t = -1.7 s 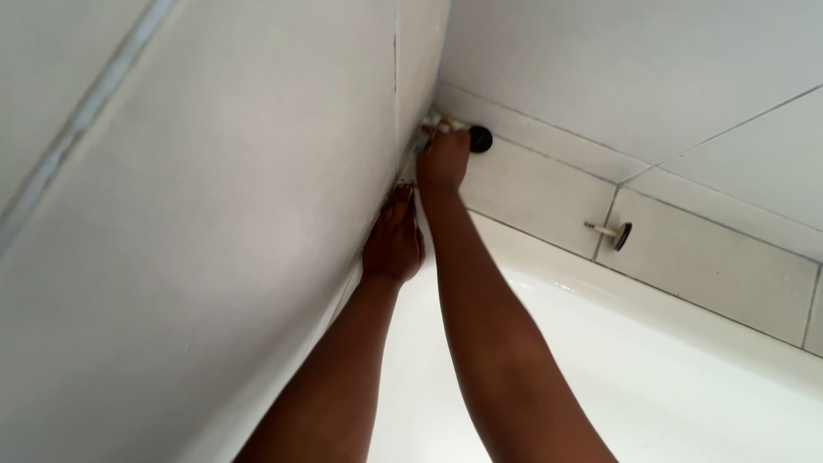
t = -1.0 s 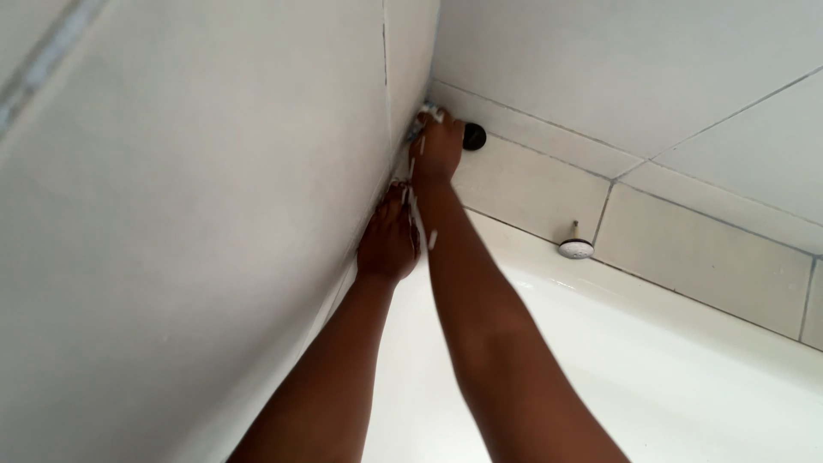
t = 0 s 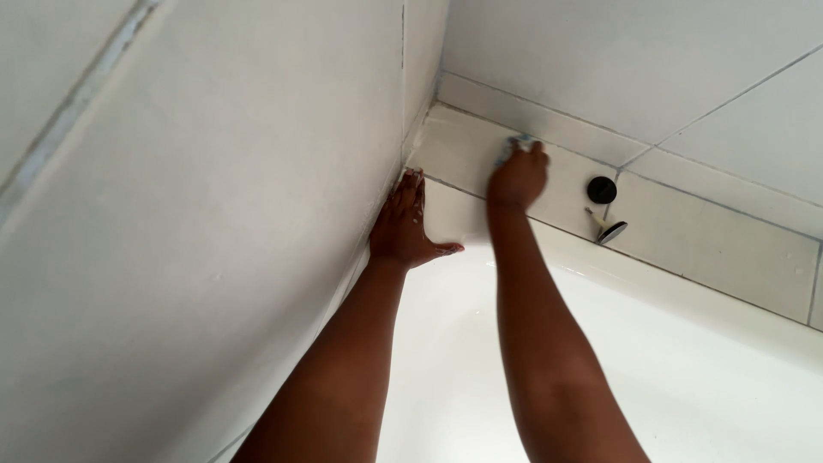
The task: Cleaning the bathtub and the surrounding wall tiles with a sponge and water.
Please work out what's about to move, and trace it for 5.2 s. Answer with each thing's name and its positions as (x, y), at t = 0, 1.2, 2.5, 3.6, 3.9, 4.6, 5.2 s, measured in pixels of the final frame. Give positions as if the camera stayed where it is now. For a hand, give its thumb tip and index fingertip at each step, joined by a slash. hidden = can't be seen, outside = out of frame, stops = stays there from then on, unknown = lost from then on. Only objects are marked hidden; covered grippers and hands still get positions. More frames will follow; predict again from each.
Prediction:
yellow and blue sponge: (514, 148) (630, 203) (587, 253) (531, 223) (563, 214) (730, 361) (670, 349)
round black bath plug: (602, 190) (664, 232) (772, 382) stops
metal drain stopper with stem: (610, 230) (675, 288) (727, 306) (727, 306) (692, 270) outside outside
right hand: (516, 166)/(516, 147) (618, 222)/(619, 194) (580, 262)/(584, 240) (521, 231)/(525, 209) (558, 227)/(560, 203) (711, 365)/(735, 353) (659, 357)/(671, 335)

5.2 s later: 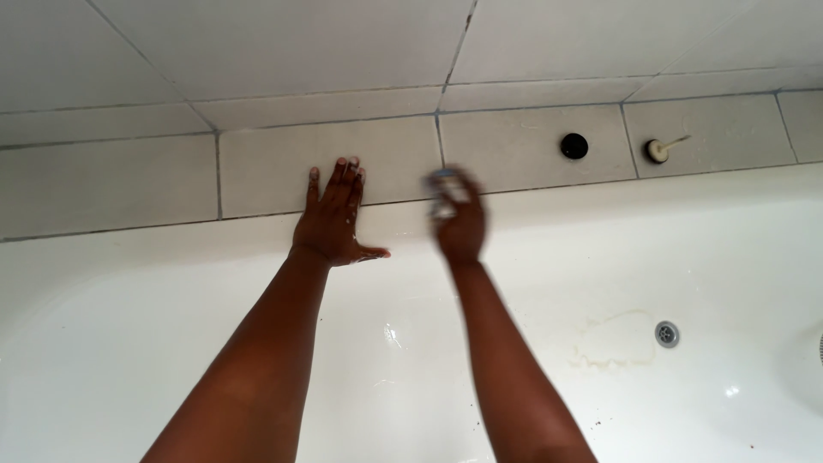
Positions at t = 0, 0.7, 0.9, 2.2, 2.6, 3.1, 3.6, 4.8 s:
yellow and blue sponge: (445, 190) (411, 123) (490, 116) (632, 173) (494, 167) (477, 95) (605, 86) (643, 118)
round black bath plug: (574, 147) (574, 147) (574, 147) (574, 147) (574, 147) (574, 147) (664, 118) (778, 145)
left hand: (389, 256)/(359, 169) (424, 248)/(397, 160) (426, 247)/(398, 158) (480, 234)/(456, 154) (469, 225)/(444, 145) (510, 222)/(485, 136) (595, 210)/(574, 125) (579, 209)/(569, 127)
right hand: (444, 204)/(433, 178) (428, 141)/(408, 121) (497, 136)/(480, 111) (620, 189)/(635, 158) (489, 187)/(482, 157) (476, 114)/(466, 102) (594, 109)/(595, 79) (625, 139)/(640, 108)

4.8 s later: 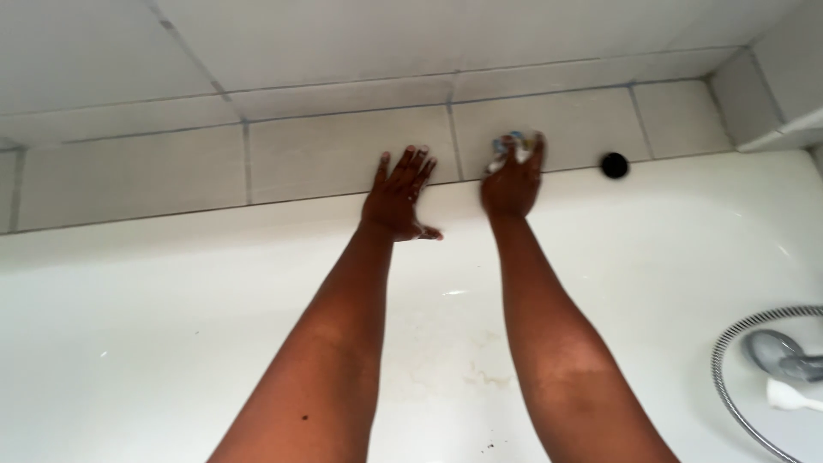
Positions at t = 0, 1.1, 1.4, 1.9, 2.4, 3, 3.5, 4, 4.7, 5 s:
yellow and blue sponge: (513, 147) (243, 142) (394, 128) (294, 149) (251, 193) (327, 145) (203, 155) (223, 151) (239, 155) (93, 168)
left hand: (441, 240)/(427, 156) (288, 276)/(254, 192) (275, 277)/(260, 192) (273, 286)/(261, 200) (262, 288)/(246, 210) (257, 287)/(236, 205) (252, 288)/(244, 213) (255, 287)/(243, 209) (261, 288)/(245, 207) (269, 252)/(264, 209)
right hand: (497, 168)/(510, 137) (250, 159)/(238, 157) (383, 149)/(387, 126) (291, 164)/(289, 137) (270, 223)/(242, 166) (336, 151)/(357, 144) (208, 159)/(210, 144) (235, 160)/(225, 136) (243, 169)/(233, 147) (112, 173)/(76, 155)

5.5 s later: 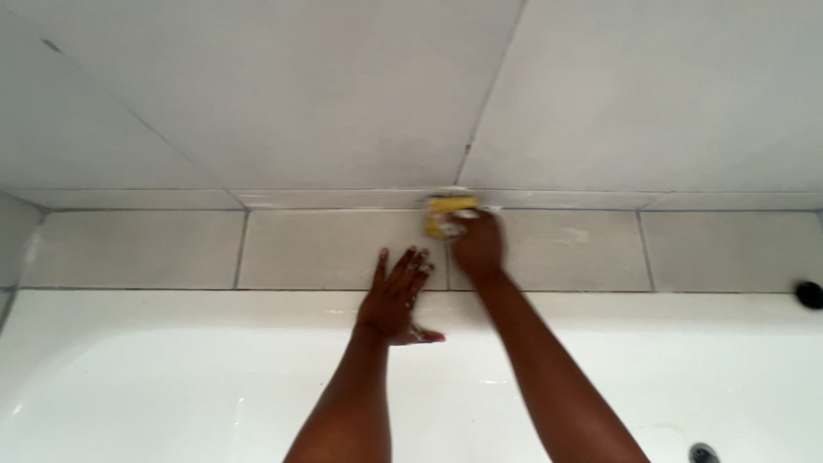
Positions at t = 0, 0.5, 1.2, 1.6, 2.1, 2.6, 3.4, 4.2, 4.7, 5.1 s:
yellow and blue sponge: (450, 213) (573, 205) (713, 199) (749, 205) (577, 206) (638, 202) (684, 214) (690, 269) (693, 272) (716, 240)
left hand: (438, 345)/(428, 266) (436, 346)/(428, 264) (610, 342)/(617, 259) (619, 340)/(621, 258) (607, 343)/(599, 276) (615, 348)/(607, 269) (621, 348)/(612, 266) (610, 280)/(615, 250) (647, 309)/(624, 254) (710, 342)/(703, 259)
right hand: (451, 225)/(450, 215) (564, 219)/(570, 201) (697, 210)/(713, 191) (726, 209)/(738, 199) (564, 233)/(569, 199) (602, 226)/(632, 195) (667, 222)/(681, 208) (681, 283)/(696, 254) (674, 289)/(700, 256) (697, 256)/(729, 223)

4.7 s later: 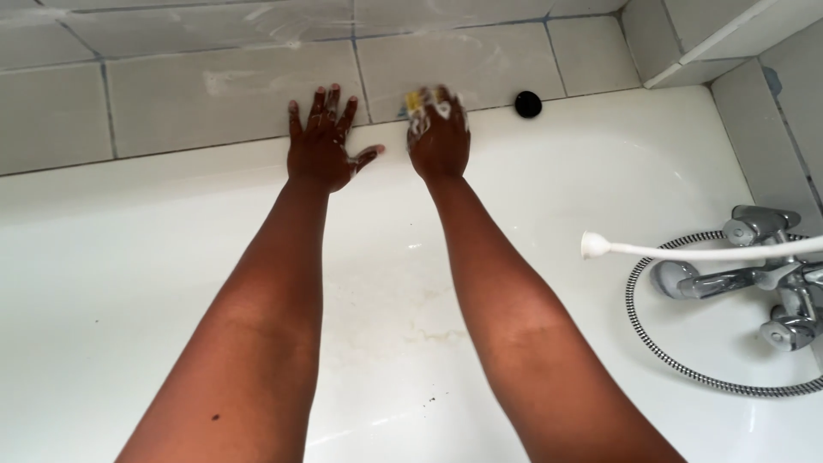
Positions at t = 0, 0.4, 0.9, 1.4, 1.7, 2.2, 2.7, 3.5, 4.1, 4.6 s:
yellow and blue sponge: (424, 105) (454, 74) (554, 133) (497, 118) (504, 109) (462, 75) (552, 46) (629, 130) (525, 100) (568, 65)
left hand: (381, 150)/(353, 95) (457, 177)/(438, 92) (501, 173)/(490, 90) (514, 156)/(489, 86) (495, 157)/(482, 86) (514, 161)/(483, 89) stops
right hand: (413, 128)/(426, 85) (440, 94)/(463, 53) (533, 142)/(576, 126) (496, 105)/(482, 80) (487, 117)/(495, 100) (465, 92)/(455, 81) (549, 58)/(541, 46) (613, 144)/(628, 115) (529, 121)/(525, 85) (539, 93)/(550, 60)

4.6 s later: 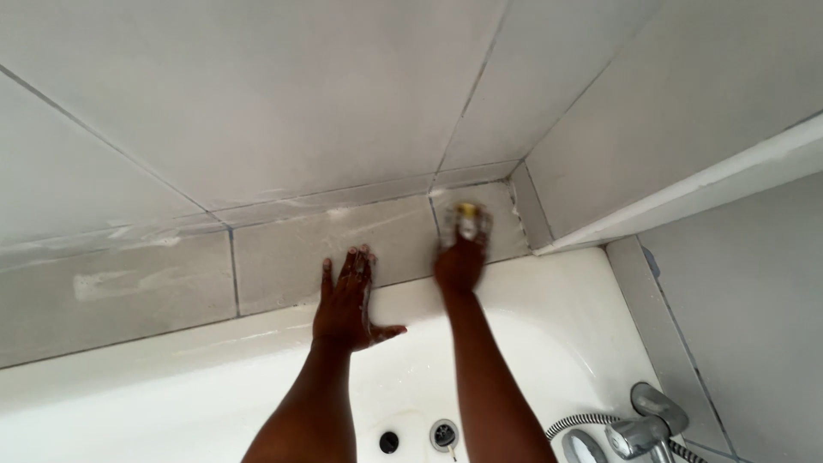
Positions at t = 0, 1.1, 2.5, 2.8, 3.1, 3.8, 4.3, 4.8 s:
yellow and blue sponge: (465, 219) (337, 206) (480, 184) (455, 224) (489, 180) (507, 254) (437, 258) (575, 245)
left hand: (403, 334)/(366, 255) (386, 326)/(365, 257) (396, 332)/(361, 252) (398, 332)/(363, 252) (400, 329)/(365, 250) (398, 320)/(362, 246) (412, 262)/(407, 223) (540, 288)/(535, 239)
right hand: (438, 244)/(446, 213) (344, 214)/(346, 198) (472, 196)/(483, 177) (443, 249)/(457, 224) (478, 200)/(479, 188) (488, 273)/(500, 252) (437, 284)/(430, 260) (544, 278)/(554, 255)

